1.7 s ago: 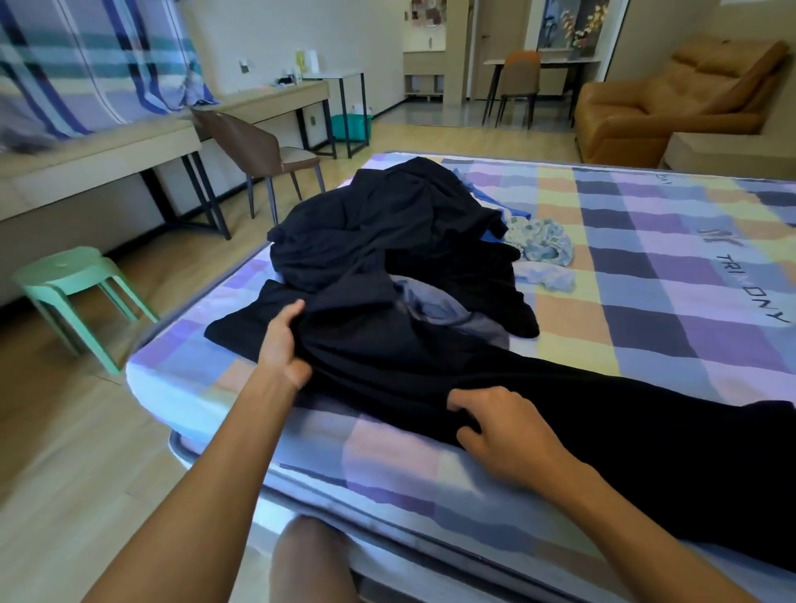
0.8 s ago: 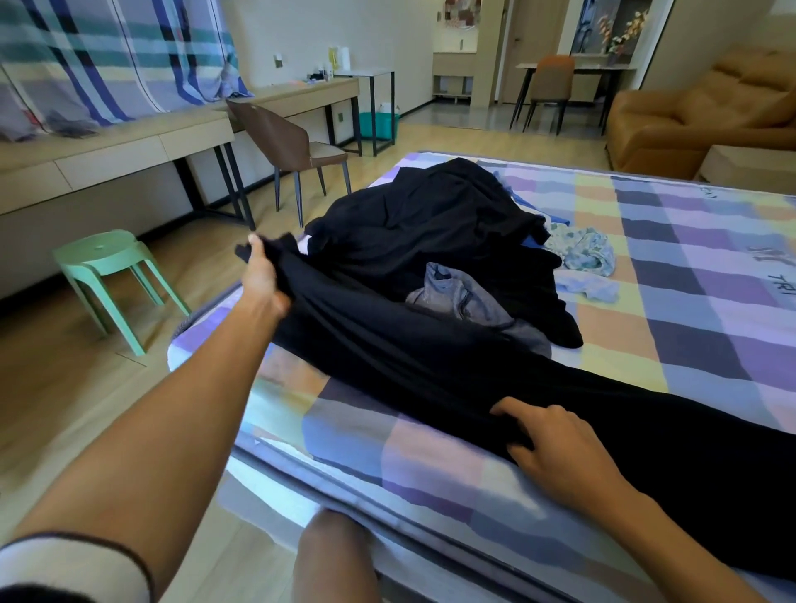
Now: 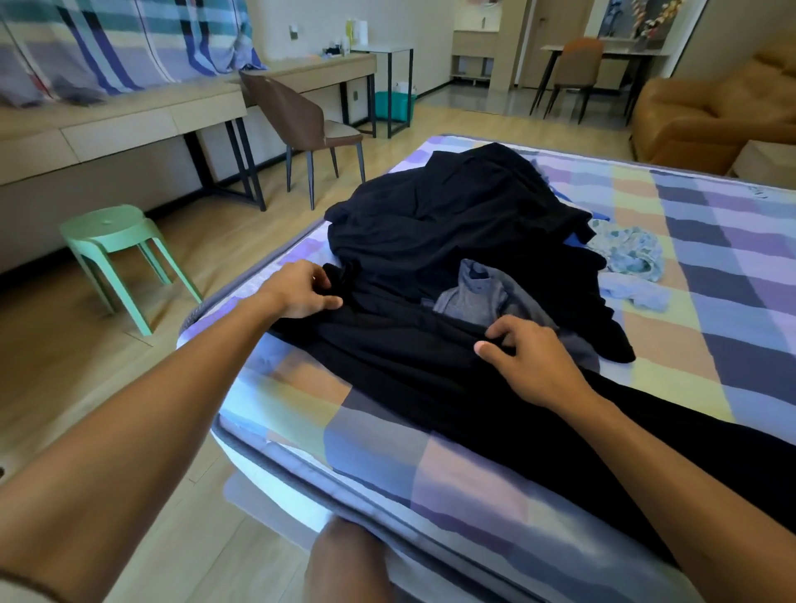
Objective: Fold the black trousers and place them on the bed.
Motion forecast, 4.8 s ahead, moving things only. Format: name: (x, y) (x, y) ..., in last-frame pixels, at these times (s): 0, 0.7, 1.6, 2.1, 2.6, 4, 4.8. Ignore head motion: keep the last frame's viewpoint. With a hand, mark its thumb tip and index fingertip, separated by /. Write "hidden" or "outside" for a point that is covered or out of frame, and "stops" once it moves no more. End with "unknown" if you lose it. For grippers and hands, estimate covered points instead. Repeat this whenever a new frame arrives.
black trousers: (504, 404) (568, 399) (613, 442) outside (793, 540) outside (618, 459)
left hand: (337, 299)/(322, 294) (323, 273)/(306, 274) (370, 282)/(400, 222) (727, 463)/(706, 402) (789, 529)/(716, 435) outside (510, 347)/(521, 340)
right hand: (476, 345)/(484, 343) (459, 397)/(463, 375) (482, 422)/(510, 352) (746, 508)/(776, 450) outside outside (785, 488)/(790, 420)

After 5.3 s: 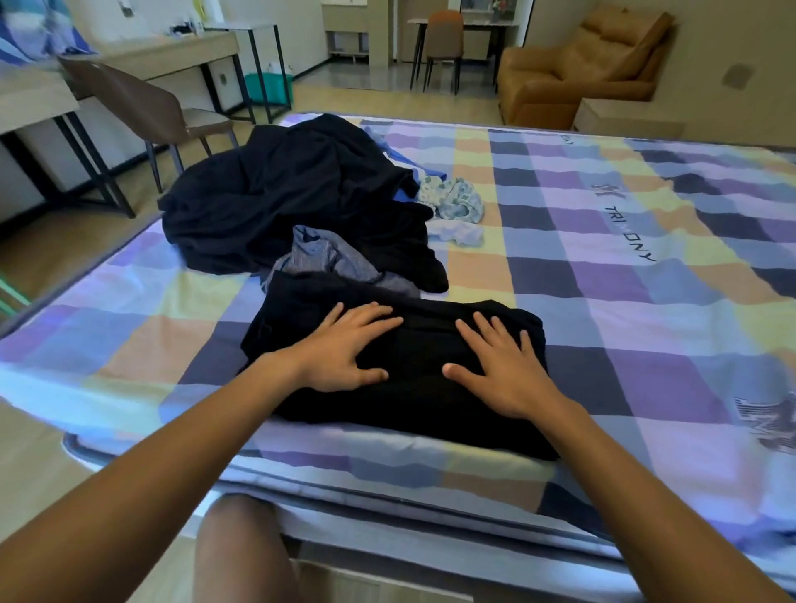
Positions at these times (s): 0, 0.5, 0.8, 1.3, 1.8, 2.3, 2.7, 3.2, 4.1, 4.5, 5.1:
black trousers: (410, 367) (425, 366) (429, 357) (323, 350) (327, 348) (331, 360) (490, 363) outside outside outside outside
left hand: (387, 373)/(401, 317) (412, 358)/(412, 303) (417, 363)/(411, 314) (292, 312)/(282, 297) (278, 289)/(246, 301) (300, 328)/(297, 340) (493, 335)/(481, 296) outside outside outside (525, 306)/(502, 285)
right hand: (443, 362)/(457, 315) (504, 369)/(547, 319) (485, 359)/(498, 293) (305, 367)/(313, 324) (321, 361)/(337, 330) (365, 357)/(372, 329) (613, 376)/(609, 324) outside outside outside (581, 298)/(595, 268)

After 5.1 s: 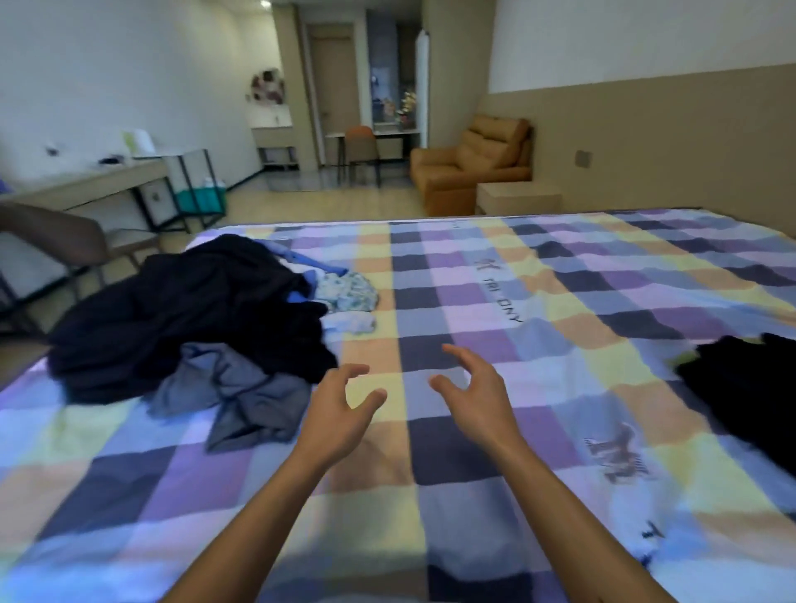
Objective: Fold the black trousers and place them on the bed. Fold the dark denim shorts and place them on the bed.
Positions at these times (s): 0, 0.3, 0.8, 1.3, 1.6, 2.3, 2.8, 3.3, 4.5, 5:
dark denim shorts: (236, 392) (236, 392) (215, 392) (202, 423) (263, 461) (342, 463) (342, 428) (358, 462) (396, 415) (366, 404)
left hand: (385, 390)/(370, 372) (297, 404)/(290, 387) (269, 383)/(255, 353) (197, 431)/(203, 390) (288, 500)/(273, 494) (319, 414)/(338, 401) (286, 393)/(324, 367) (370, 474)/(361, 405) (369, 423)/(361, 409) (319, 372)/(342, 376)
right hand: (432, 374)/(443, 345) (338, 395)/(348, 365) (334, 404)/(340, 381) (297, 409)/(306, 397) (288, 444)/(301, 412) (369, 413)/(374, 412) (433, 440)/(400, 413) (387, 400)/(362, 401) (423, 343)/(391, 358) (431, 358)/(422, 339)

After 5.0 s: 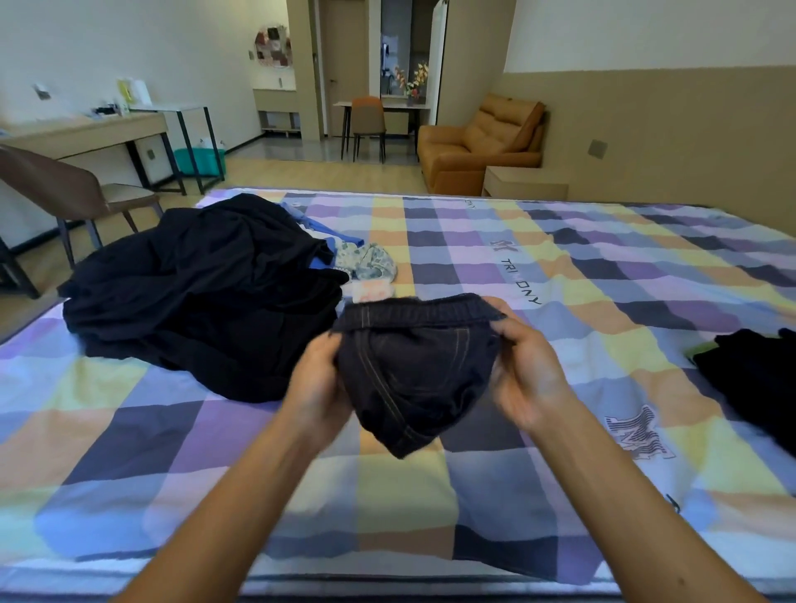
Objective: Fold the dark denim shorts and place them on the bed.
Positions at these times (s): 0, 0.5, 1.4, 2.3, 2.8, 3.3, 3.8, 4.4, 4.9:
dark denim shorts: (417, 367) (379, 338) (377, 352) (458, 349) (449, 329) (465, 333) (421, 353) (379, 326) (398, 359)
left hand: (363, 334)/(392, 338) (419, 251)/(404, 288) (323, 380)/(307, 343) (385, 266)/(407, 277) (432, 302)/(438, 321) (362, 258)/(343, 228) (455, 246)/(480, 229) (366, 191)/(376, 219) (366, 282)/(368, 270)
right hand: (476, 328)/(468, 308) (430, 330)/(438, 327) (458, 375)/(494, 352) (478, 237)/(461, 243) (454, 270)/(430, 255) (478, 257)/(477, 258) (446, 272)/(432, 250) (469, 345)/(460, 342) (461, 314)/(455, 288)

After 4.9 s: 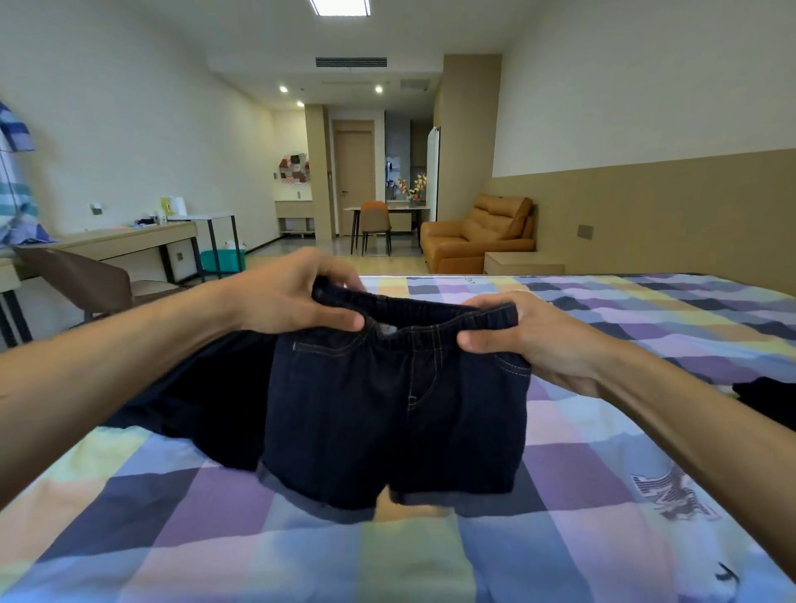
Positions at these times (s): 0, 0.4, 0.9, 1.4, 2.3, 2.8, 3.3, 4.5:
dark denim shorts: (398, 398) (446, 395) (419, 392) (435, 416) (448, 465) (440, 461) (537, 453) (726, 464)
left hand: (366, 321)/(368, 311) (396, 403)/(399, 358) (411, 292)/(423, 322) (418, 336)/(425, 312) (424, 470)/(424, 478) (421, 467)/(376, 415) (508, 426)/(497, 424) (639, 461)/(611, 419)
right hand: (456, 347)/(451, 328) (433, 297)/(441, 311) (409, 334)/(419, 332) (434, 353)/(424, 332) (465, 469)/(459, 459) (454, 456)/(474, 436) (562, 437)/(581, 407) (689, 452)/(697, 414)

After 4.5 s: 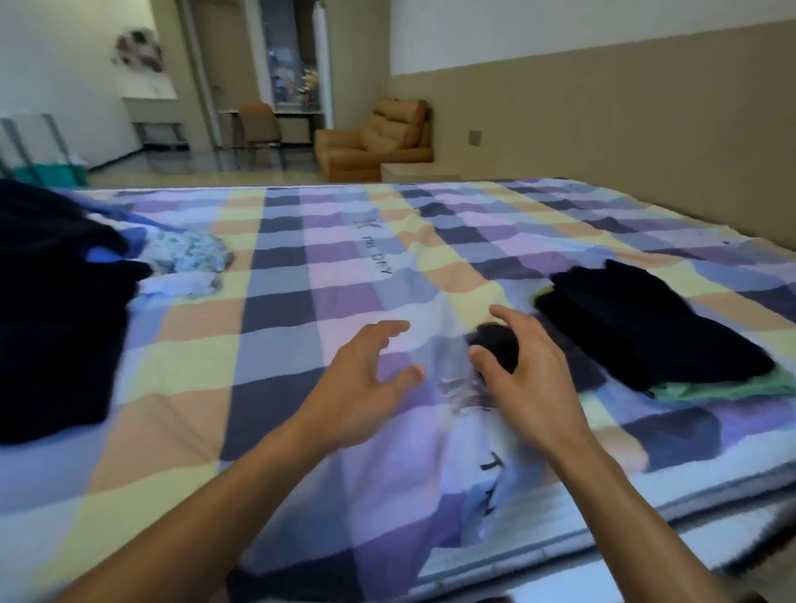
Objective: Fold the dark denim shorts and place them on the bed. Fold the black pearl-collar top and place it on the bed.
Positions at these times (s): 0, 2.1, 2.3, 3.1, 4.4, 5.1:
black pearl-collar top: (60, 348) (178, 339) (103, 419) outside outside outside
left hand: (422, 365)/(408, 324) outside/(3, 403) (39, 387)/(74, 378) outside/(13, 351) outside (46, 348)/(88, 337)
right hand: (475, 348)/(490, 308) (411, 195)/(402, 175) (263, 285)/(289, 250) (139, 269)/(131, 319) (129, 391)/(118, 350) (42, 421)/(135, 304)

